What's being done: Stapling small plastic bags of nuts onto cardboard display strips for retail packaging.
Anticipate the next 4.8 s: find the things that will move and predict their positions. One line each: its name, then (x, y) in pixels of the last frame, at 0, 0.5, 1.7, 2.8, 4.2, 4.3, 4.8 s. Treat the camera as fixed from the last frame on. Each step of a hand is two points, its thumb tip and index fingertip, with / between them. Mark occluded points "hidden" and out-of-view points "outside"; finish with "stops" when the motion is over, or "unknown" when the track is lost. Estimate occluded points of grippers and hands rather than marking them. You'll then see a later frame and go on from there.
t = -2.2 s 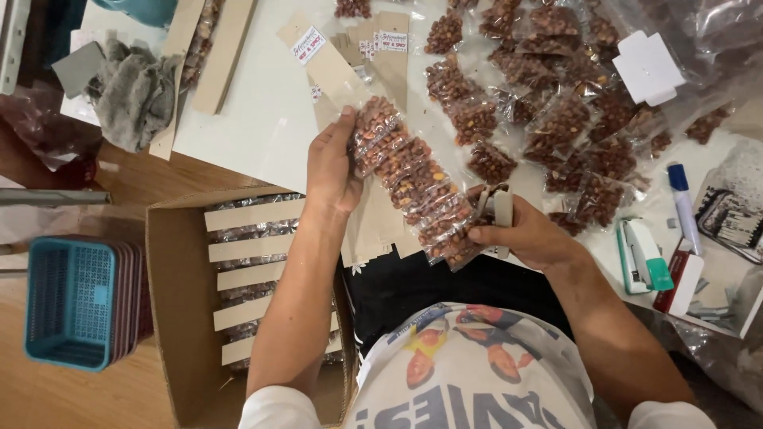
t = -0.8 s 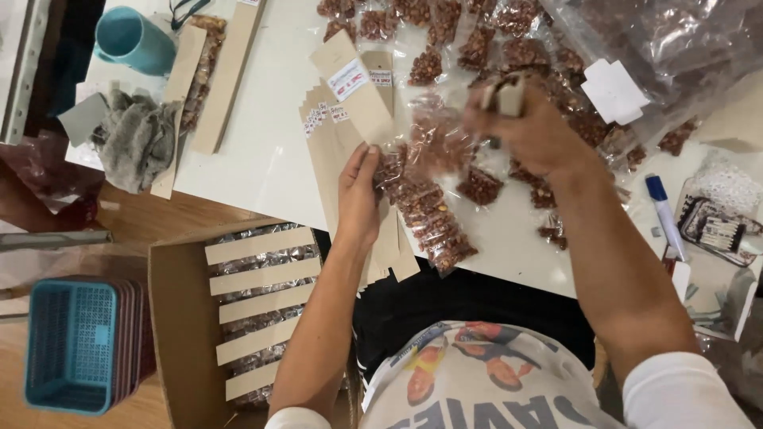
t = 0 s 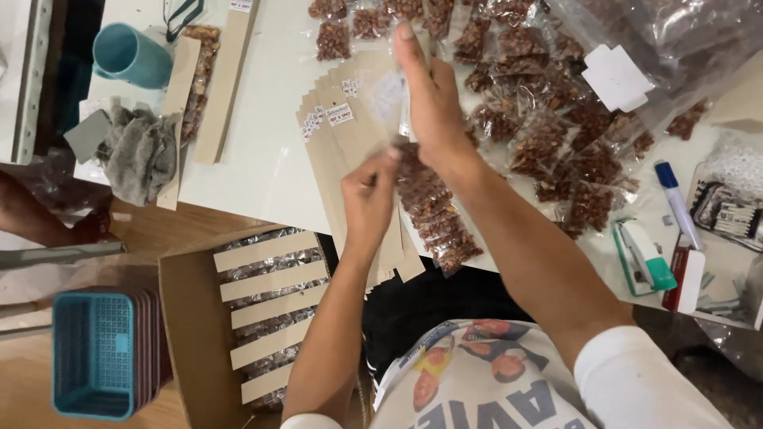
beige stapler: (409, 89) (451, 81) (408, 75) (476, 141) (502, 80) (506, 98) (452, 221)
cardboard strip with nut bags: (415, 173) (391, 169) (417, 173) (253, 258) (259, 257) stops
small bag of nuts: (414, 161) (393, 169) (419, 181) hidden hidden hidden hidden
small bag of nuts: hidden (437, 108) (412, 151) hidden hidden hidden hidden
small bag of nuts: (462, 191) (462, 191) (462, 191) (462, 191) (462, 191) (462, 191) (439, 216)
left hand: (395, 155)/(414, 162) (358, 144)/(372, 159) (388, 149)/(410, 142) (236, 271)/(238, 254) (385, 240)/(362, 222) (376, 246)/(347, 226) (350, 248)/(337, 235)
right hand: (405, 37)/(413, 91) (443, 95)/(448, 88) (401, 27)/(372, 68) (479, 131)/(485, 131) (483, 100)/(495, 65) (481, 104)/(492, 86) (457, 234)/(453, 190)

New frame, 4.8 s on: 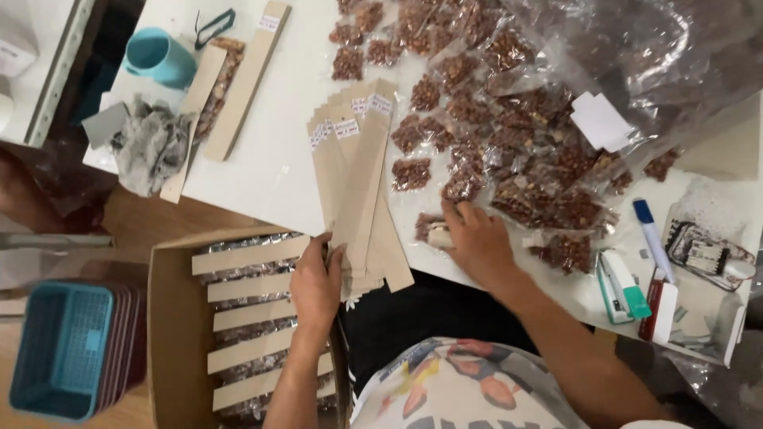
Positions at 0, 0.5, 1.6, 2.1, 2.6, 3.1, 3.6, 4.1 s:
beige stapler: (442, 236) (493, 235) (445, 192) (452, 157) (431, 172) (450, 207) (446, 241) (417, 191)
labelled cardboard display strip: (353, 197) (329, 137) (386, 108) (388, 108) (407, 118) (294, 118) (295, 122) (361, 132)
small bag of nuts: (430, 228) (468, 228) (410, 227) (411, 216) (416, 223) (366, 219) (363, 220) hidden
small bag of nuts: hidden hidden hidden hidden hidden hidden (443, 204) (394, 231)
left hand: (342, 250)/(331, 237) (330, 251)/(322, 241) (373, 193)/(409, 204) (404, 194)/(413, 181) (411, 217)/(410, 192) (346, 210)/(354, 208) (345, 210)/(351, 208) (365, 200)/(384, 206)
right hand: (446, 249)/(446, 206) (498, 236)/(475, 218) (431, 199)/(431, 181) (411, 167)/(421, 160) (427, 146)/(410, 156) (464, 203)/(465, 188) (457, 238)/(456, 226) (398, 206)/(410, 193)

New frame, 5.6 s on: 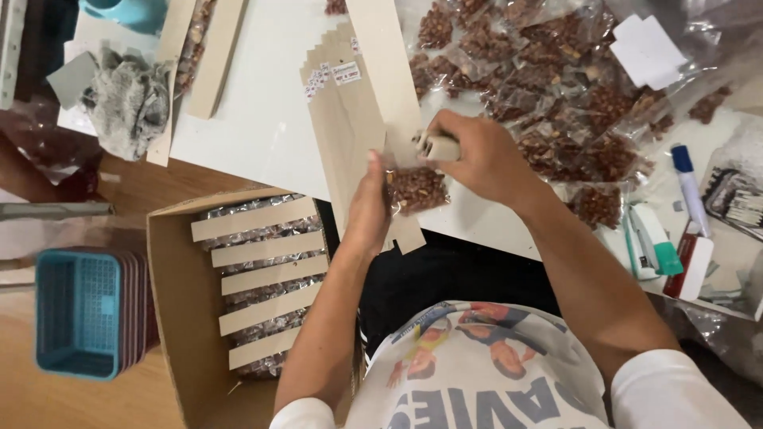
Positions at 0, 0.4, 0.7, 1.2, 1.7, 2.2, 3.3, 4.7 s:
beige stapler: (439, 147) (449, 94) (464, 112) (484, 143) (446, 98) (438, 78) (459, 93) (444, 89)
labelled cardboard display strip: (387, 72) (401, 62) (407, 75) (375, 78) (395, 78) (388, 84) (442, 86) (403, 90)
small bag of nuts: hidden hidden hidden (477, 162) (427, 163) (427, 165) hidden hidden
left hand: (377, 133)/(394, 148) (405, 156)/(418, 179) (417, 161)/(435, 176) (395, 146)/(386, 142) (403, 144)/(408, 171) (401, 148)/(417, 145) (441, 160)/(451, 157) (406, 138)/(420, 154)
right hand: (423, 167)/(434, 142) (434, 71)/(422, 108) (430, 118)/(441, 113) (451, 146)/(462, 145) (418, 110)/(426, 110) (414, 72)/(440, 60) (465, 47)/(419, 73) (417, 99)/(432, 99)

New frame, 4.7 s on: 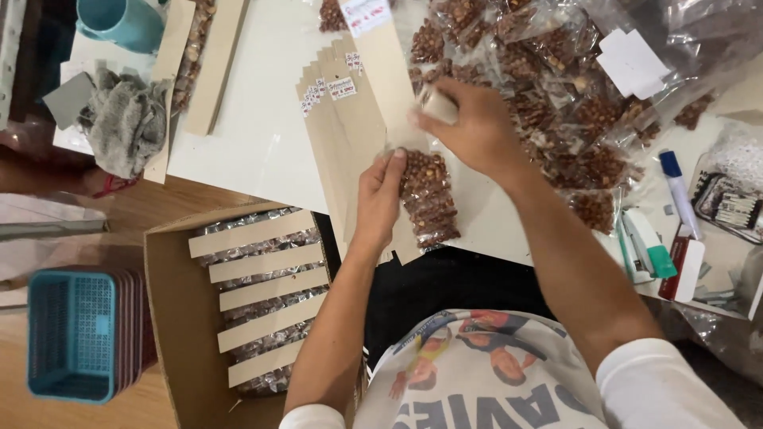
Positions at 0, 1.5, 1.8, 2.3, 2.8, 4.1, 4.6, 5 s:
beige stapler: (436, 105) (444, 83) (451, 93) (427, 190) (460, 80) (487, 202) (446, 151) (434, 121)
labelled cardboard display strip: (397, 107) (406, 117) (432, 126) (402, 124) (403, 130) (377, 143) (368, 124) (363, 140)
small bag of nuts: (422, 170) (432, 187) hidden hidden hidden hidden hidden hidden
small bag of nuts: hidden hidden hidden (411, 147) (420, 156) (382, 134) (387, 135) (373, 147)
left hand: (401, 153)/(415, 168) (404, 152)/(418, 166) (429, 160)/(434, 153) (369, 123)/(394, 120) (392, 148)/(410, 151) (350, 126)/(363, 131) (359, 128)/(372, 133) (348, 133)/(343, 133)
right hand: (411, 116)/(425, 115) (429, 47)/(412, 76) (437, 56)/(415, 86) (417, 156)/(421, 156) (432, 79)/(426, 85) (470, 227)/(463, 210) (407, 170)/(418, 159) (451, 112)/(447, 109)

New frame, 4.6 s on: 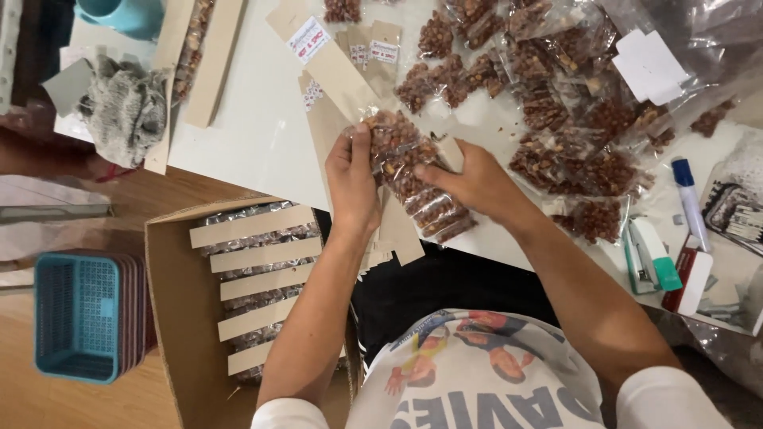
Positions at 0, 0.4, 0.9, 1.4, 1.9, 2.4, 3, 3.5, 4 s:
beige stapler: (451, 154) (441, 118) (423, 80) (403, 46) (417, 46) (432, 57) (436, 34) (447, 53) (500, 200)
labelled cardboard display strip: (372, 123) (365, 138) (395, 118) (405, 123) (381, 142) (408, 139) (417, 143) (447, 151) (397, 151)
small bag of nuts: (391, 135) (377, 146) hidden hidden hidden hidden hidden hidden hidden
small bag of nuts: (449, 79) (448, 79) (397, 137) (408, 138) (377, 138) hidden hidden hidden hidden
small bag of nuts: (436, 36) (436, 36) (436, 36) (437, 33) (438, 31) (404, 136) (420, 149) hidden hidden
small bag of nuts: (416, 87) (416, 87) (416, 87) (416, 87) (416, 87) (416, 87) (415, 118) (437, 136) (360, 102)
left hand: (362, 127)/(375, 131) (351, 132)/(346, 130) (351, 112)/(402, 119) (386, 124)/(383, 166) (344, 124)/(353, 128) (367, 107)/(391, 105) (390, 113)/(406, 100) (427, 142)/(432, 113) (326, 102)/(338, 108)
right hand: (409, 173)/(422, 160) (459, 111)/(454, 107) (404, 101)/(412, 68) outside/(395, 56) (426, 59)/(433, 43) (417, 76)/(417, 62) (409, 47)/(414, 41) outside/(424, 65) (475, 187)/(460, 190)

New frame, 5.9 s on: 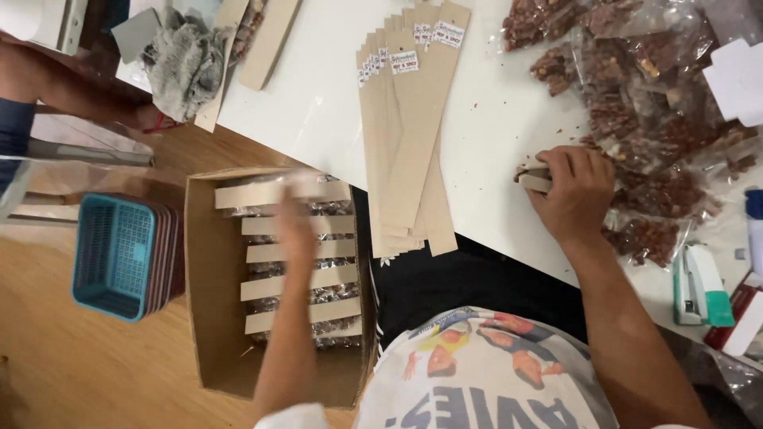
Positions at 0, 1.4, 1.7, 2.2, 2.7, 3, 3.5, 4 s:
beige stapler: (535, 180) hidden outside (549, 81) (551, 241) (506, 257) (514, 285) (582, 185)
labelled cardboard display strip: (423, 119) (423, 119) (423, 119) (423, 119) (423, 119) (421, 130) (416, 128) (382, 52)
large clear plastic bag: (733, 48) hidden outside outside stops
small bag of nuts: hidden hidden hidden hidden (527, 166) (520, 181) (500, 232) (551, 175)
left hand: (293, 223)/(287, 207) (455, 146)/(446, 109) (456, 145)/(448, 109) (454, 152)/(446, 115) (417, 220)/(390, 186) (399, 218)/(382, 204) (399, 206)/(384, 199) (400, 174)/(410, 179)

